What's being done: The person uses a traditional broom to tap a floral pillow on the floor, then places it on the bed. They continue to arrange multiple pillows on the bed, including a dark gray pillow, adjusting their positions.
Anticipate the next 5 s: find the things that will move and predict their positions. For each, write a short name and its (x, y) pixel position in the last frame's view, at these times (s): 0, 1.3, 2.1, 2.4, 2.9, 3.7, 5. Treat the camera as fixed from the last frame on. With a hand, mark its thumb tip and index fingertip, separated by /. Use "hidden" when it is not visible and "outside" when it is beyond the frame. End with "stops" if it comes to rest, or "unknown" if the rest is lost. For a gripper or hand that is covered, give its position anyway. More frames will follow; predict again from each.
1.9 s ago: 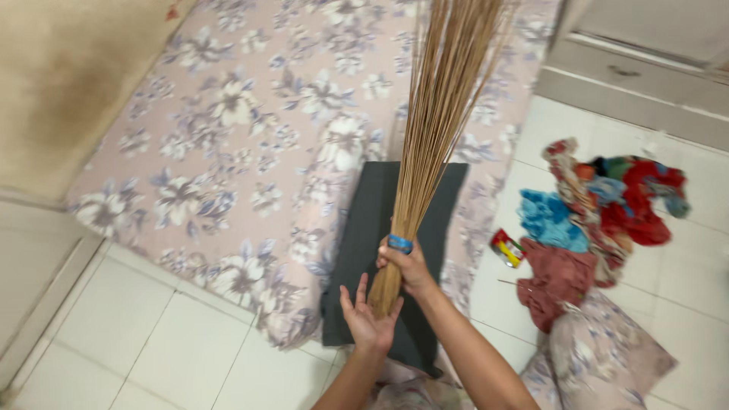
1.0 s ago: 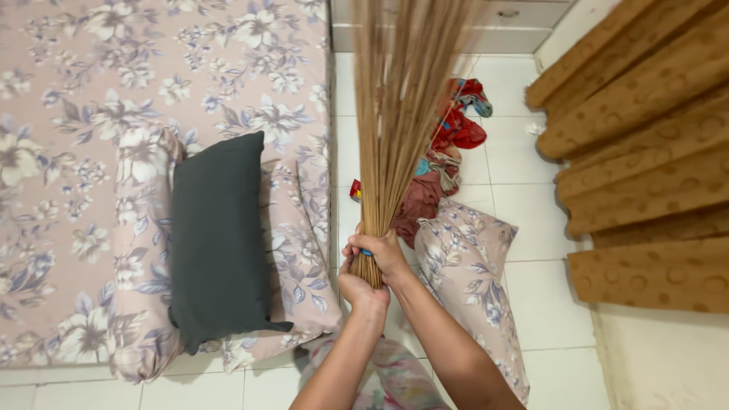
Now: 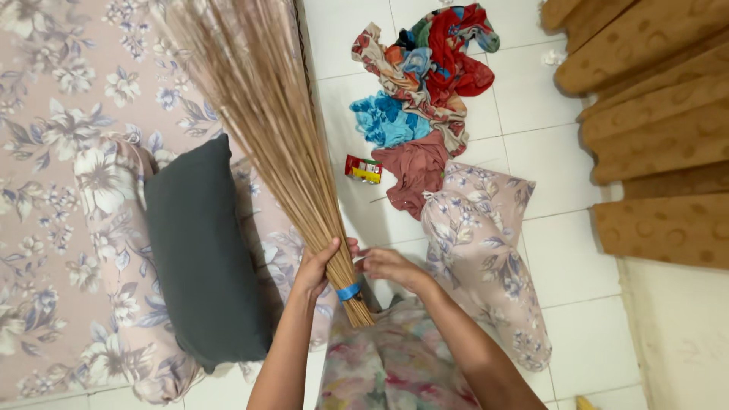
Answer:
stick broom with blue band: (285, 165) (257, 168) (280, 175) (283, 168) (320, 222) (196, 166) (386, 245)
single thin broom stick: (379, 199) (380, 209) (448, 183) (414, 186) (369, 272) hidden hidden
left hand: (337, 238)/(346, 235) (327, 236)/(323, 225) (331, 259)/(329, 249) (335, 266)/(334, 251) (372, 365)/(368, 325) (334, 298)/(314, 279) (398, 341)/(405, 304)
right hand: (368, 263)/(360, 256) (392, 203)/(392, 200) (407, 202)/(425, 185) (429, 179)/(422, 170) (371, 297)/(367, 290) (409, 329)/(363, 308) outside

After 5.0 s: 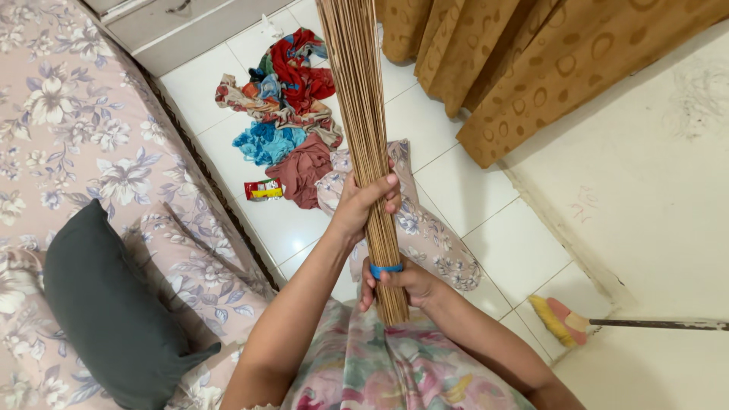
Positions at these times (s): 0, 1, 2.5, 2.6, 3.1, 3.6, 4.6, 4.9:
stick broom with blue band: (364, 125) (328, 108) (279, 83) (269, 88) (261, 93) (241, 100) (248, 107) (281, 115)
left hand: (393, 178)/(392, 165) (351, 156)/(360, 140) (374, 159)/(364, 152) (381, 167)/(370, 159) (384, 170)/(373, 161) (385, 177)/(371, 170) (318, 198)/(320, 171) (323, 170)/(325, 164)
right hand: (385, 276)/(376, 283) (364, 255)/(342, 242) (432, 194)/(390, 183) (428, 190)/(385, 182) (445, 164)/(399, 155) (432, 191)/(394, 182) (337, 253)/(330, 250) (397, 213)/(339, 214)

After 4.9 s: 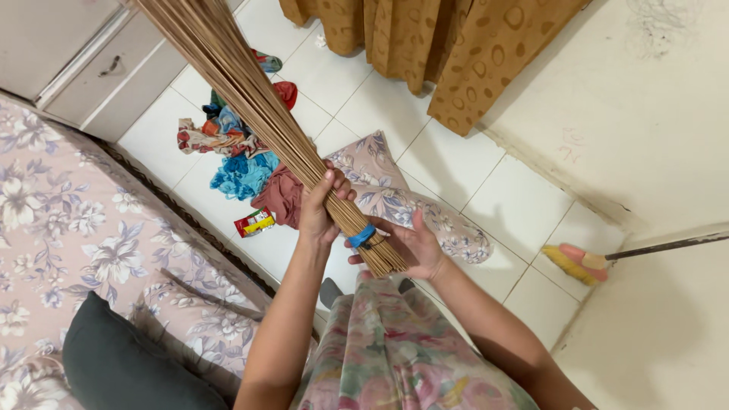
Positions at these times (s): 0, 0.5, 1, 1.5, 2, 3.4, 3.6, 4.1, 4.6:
stick broom with blue band: (273, 125) (267, 127) (292, 157) (347, 124) (409, 195) (414, 226) (436, 237) (474, 235) (320, 252)
pink floral bolster with white ties: (410, 214) (410, 214) (410, 214) (410, 214) (410, 214) (392, 229) (409, 238) (391, 238) (399, 213)
left hand: (331, 175)/(332, 168) (329, 167)/(327, 164) (348, 177)/(345, 183) (395, 199)/(390, 190) (315, 213)/(312, 217) (342, 258)/(318, 262) (367, 259)/(360, 261) (337, 256)/(316, 257) (285, 234)/(291, 230)
right hand: (422, 208)/(358, 219) (428, 194)/(368, 211) (420, 187)/(383, 195) (378, 236)/(371, 214) (408, 273)/(411, 261) (424, 305)/(428, 305) (435, 316)/(439, 313) (471, 311)/(474, 306) (437, 306)/(435, 288)

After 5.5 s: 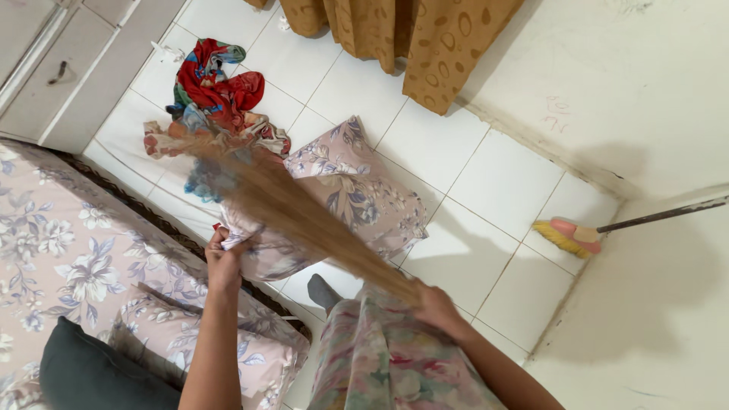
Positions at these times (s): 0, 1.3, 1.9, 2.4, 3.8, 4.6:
stick broom with blue band: (313, 228) (410, 223) (322, 198) (405, 239) (401, 206) (278, 208)
pink floral bolster with white ties: (330, 219) (341, 244) (299, 243) (272, 245) (277, 200) (238, 230)
left hand: (248, 240)/(235, 238) (340, 270)/(288, 222) (262, 244)/(232, 237) (205, 266)/(204, 257) (241, 230)/(231, 220) (183, 267)/(167, 253)
right hand: (415, 310)/(413, 280) (435, 307)/(438, 298) (394, 308)/(396, 276) (440, 305)/(441, 295) (425, 284)/(429, 277) (378, 298)/(381, 268)

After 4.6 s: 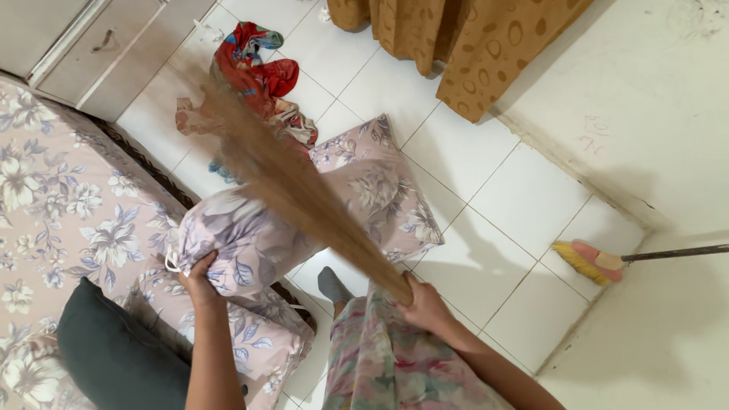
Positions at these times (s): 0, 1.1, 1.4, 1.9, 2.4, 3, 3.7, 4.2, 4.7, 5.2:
stick broom with blue band: (308, 205) (389, 241) (488, 236) (341, 240) (524, 243) (433, 254) (250, 277) (59, 370) outside outside
pink floral bolster with white ties: (279, 228) (309, 247) (318, 246) (324, 260) (344, 259) (329, 386) outside outside outside outside
left hand: (213, 255)/(198, 240) (252, 293)/(247, 261) (268, 319)/(258, 306) (277, 315)/(269, 309) (297, 317)/(284, 322) outside outside outside outside outside
right hand: (400, 305)/(404, 274) (458, 323)/(456, 296) (503, 310)/(508, 304) (464, 316)/(456, 292) (506, 307)/(513, 312) (396, 303)/(390, 308) (288, 353)/(292, 350) outside outside outside

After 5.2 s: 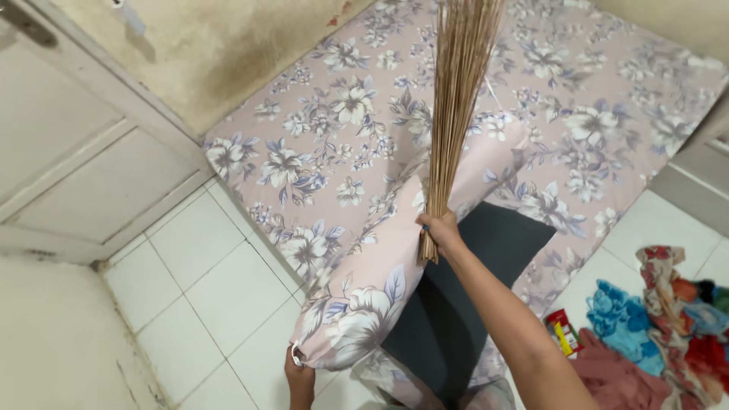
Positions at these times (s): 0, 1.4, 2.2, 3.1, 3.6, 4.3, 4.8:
stick broom with blue band: (451, 125) (590, 365) (687, 404) (675, 379) (658, 378) (581, 339) (583, 339)
pink floral bolster with white ties: (401, 239) (367, 133) stops
pink floral rectangular pillow: outside outside outside (624, 308) (603, 306) (585, 309) (566, 293)
left hand: (313, 351)/(305, 335) (442, 291)/(428, 295) (556, 314)/(544, 312) (566, 301)/(556, 310) (612, 287)/(594, 286) (592, 270)/(588, 263) (556, 309)/(539, 300)
right hand: (418, 218)/(423, 213) (526, 409)/(531, 407) (594, 394)/(595, 396) (584, 358)/(589, 361) (586, 376)/(588, 379) (549, 373)/(551, 379) (553, 374)/(555, 379)

